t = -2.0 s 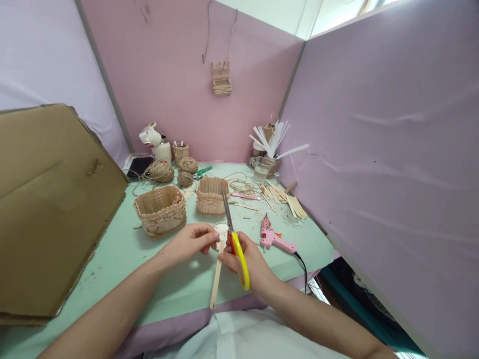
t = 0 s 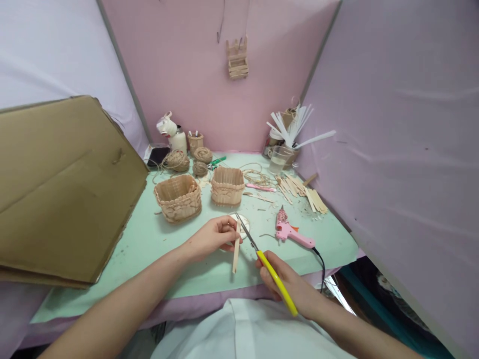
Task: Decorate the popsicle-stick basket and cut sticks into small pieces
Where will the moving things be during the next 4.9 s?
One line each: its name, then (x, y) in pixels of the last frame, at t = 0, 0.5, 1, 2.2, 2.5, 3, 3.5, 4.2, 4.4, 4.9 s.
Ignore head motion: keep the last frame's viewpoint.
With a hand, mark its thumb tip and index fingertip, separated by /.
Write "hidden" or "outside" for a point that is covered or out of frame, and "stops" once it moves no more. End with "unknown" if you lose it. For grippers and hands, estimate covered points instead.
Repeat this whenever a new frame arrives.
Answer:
yellow and red handled scissors: (260, 255) (264, 250) (261, 251) (259, 251) (262, 255) (263, 254) (261, 248) (259, 247) (260, 248) (276, 234)
wooden popsicle stick: (237, 247) (235, 241) (241, 249) (241, 250) (245, 252) (246, 253) (244, 253) (243, 252) (243, 251) (234, 248)
left hand: (244, 234)/(239, 231) (239, 228)/(236, 225) (245, 234)/(241, 233) (244, 235)/(243, 238) (247, 238)/(246, 238) (248, 236)/(246, 239) (247, 237)/(245, 240) (245, 237)/(244, 239) (245, 237)/(244, 238) (239, 232)/(238, 233)
right hand: (256, 264)/(261, 271) (258, 260)/(264, 266) (255, 269)/(266, 268) (253, 268)/(269, 268) (258, 270)/(272, 269) (257, 269)/(271, 270) (253, 256)/(267, 270) (251, 254)/(272, 268) (251, 255)/(270, 267) (270, 235)/(280, 256)

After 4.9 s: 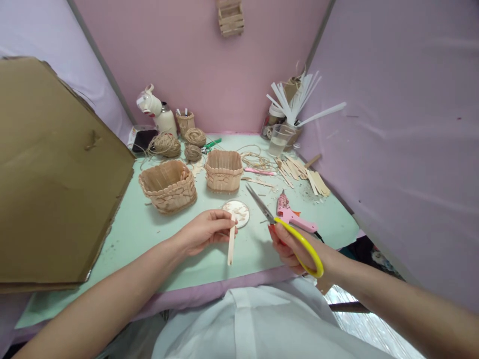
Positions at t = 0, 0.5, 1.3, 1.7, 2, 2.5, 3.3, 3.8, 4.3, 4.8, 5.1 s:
yellow and red handled scissors: (278, 223) (277, 226) (270, 228) (287, 215) (302, 206) (275, 222) (266, 240) (263, 238) stops
wooden popsicle stick: (232, 239) (220, 223) (236, 220) (244, 214) (261, 235) (244, 241) stops
left hand: (238, 222)/(236, 224) (230, 212)/(228, 209) (229, 197)/(240, 200) (240, 208)/(247, 210) (258, 238)/(260, 238) (254, 230)/(254, 230) (248, 221)/(244, 222) (248, 220)/(244, 223) (245, 220)/(243, 224) (242, 223)/(242, 226) (241, 223)/(241, 226)
right hand: (273, 225)/(283, 247) (271, 229)/(275, 247) (250, 244)/(259, 243) (263, 226)/(273, 227) (279, 221)/(287, 222) (264, 235)/(276, 239) (262, 244)/(273, 260) (260, 247)/(271, 261) unknown

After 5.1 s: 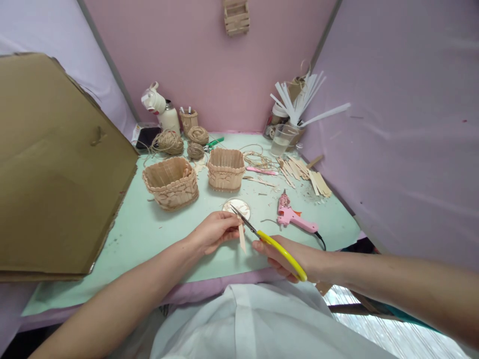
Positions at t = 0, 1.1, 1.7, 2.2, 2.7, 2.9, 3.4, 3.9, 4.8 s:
yellow and red handled scissors: (262, 235) (260, 236) (260, 236) (257, 234) (259, 235) (260, 236) (277, 221) (282, 227) (267, 237)
wooden popsicle stick: (242, 235) (242, 238) (242, 238) (242, 240) (243, 241) (243, 242) (222, 215) (224, 212) (229, 225)
left hand: (242, 221)/(242, 224) (242, 226)/(245, 229) (243, 225)/(245, 228) (244, 226)/(245, 229) (244, 227)/(246, 229) (246, 227)/(245, 230) (233, 203)/(234, 203) (237, 203)/(236, 206) (242, 215)/(243, 212)

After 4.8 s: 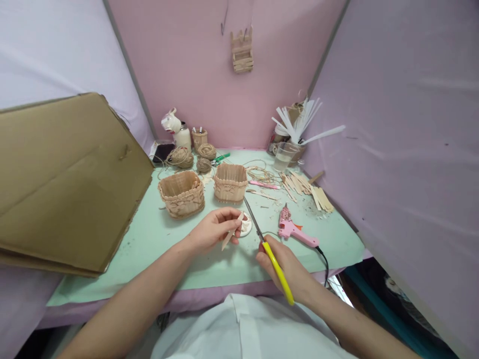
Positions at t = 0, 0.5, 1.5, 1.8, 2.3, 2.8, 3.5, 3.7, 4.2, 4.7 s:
yellow and red handled scissors: (266, 246) (261, 247) (261, 249) (265, 253) (268, 259) (271, 268) (280, 286) (283, 285) (278, 257) (271, 258)
wooden popsicle stick: (231, 232) (232, 237) (231, 243) (230, 244) (240, 238) (243, 243) (247, 257) (238, 261) (231, 248) (231, 242)
left hand: (243, 223)/(244, 221) (246, 224)/(244, 225) (246, 229)/(244, 230) (247, 231)/(245, 233) (250, 236)/(250, 240) (249, 247)/(252, 248) (244, 273)/(251, 270) (243, 275)/(249, 273) (245, 243)/(247, 239) (244, 235)/(244, 229)
right hand: (256, 253)/(266, 259) (251, 251)/(261, 259) (250, 253)/(261, 262) (252, 262)/(268, 266) (258, 266)/(270, 266) (265, 273)/(277, 275) (283, 294)/(285, 286) (284, 288)/(289, 284) (264, 263)/(278, 269) (258, 261)/(270, 273)

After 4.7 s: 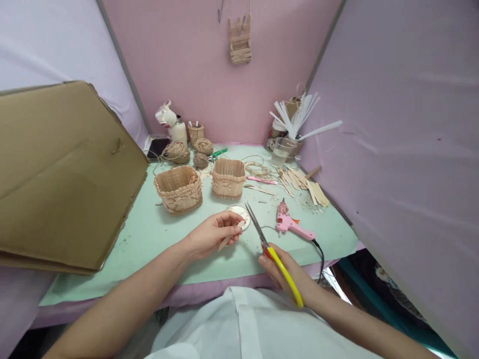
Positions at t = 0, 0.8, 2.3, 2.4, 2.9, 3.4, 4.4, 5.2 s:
yellow and red handled scissors: (270, 251) (265, 249) (261, 247) (261, 247) (260, 248) (260, 246) (259, 242) (275, 239)
wooden popsicle stick: (231, 236) (237, 236) (241, 240) (241, 240) (241, 241) (242, 243) (243, 242) (235, 239)
right hand: (257, 255)/(269, 266) (254, 254)/(267, 268) (249, 252)/(266, 261) (249, 253)/(265, 262) (250, 249)/(265, 263) (251, 254)/(267, 262) (248, 250)/(268, 259) (262, 243)/(274, 257)

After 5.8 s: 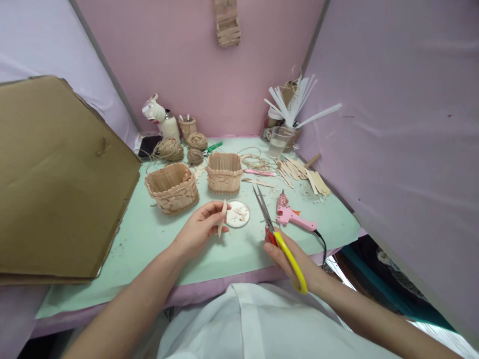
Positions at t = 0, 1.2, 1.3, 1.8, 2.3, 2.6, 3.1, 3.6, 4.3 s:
yellow and red handled scissors: (276, 235) (259, 248) (259, 248) (261, 249) (260, 251) (264, 251) (268, 256) (274, 258) (277, 251)
wooden popsicle stick: (222, 219) (234, 238) (234, 238) (236, 240) (235, 241) (239, 228) (245, 233) (244, 240) (243, 230)
left hand: (228, 213)/(231, 208) (241, 230)/(238, 229) (240, 230)/(238, 229) (242, 231)/(240, 231) (243, 232)/(240, 233) (240, 227)/(245, 239) (245, 234)/(248, 246) (245, 239)/(247, 251) (242, 231)/(250, 238)
right hand: (264, 242)/(275, 251) (250, 261)/(264, 257) (250, 260)/(264, 257) (250, 262)/(265, 258) (251, 257)/(263, 259) (254, 258)/(268, 259) (261, 266)/(274, 261) (269, 266)/(280, 264) (270, 262)/(286, 261)

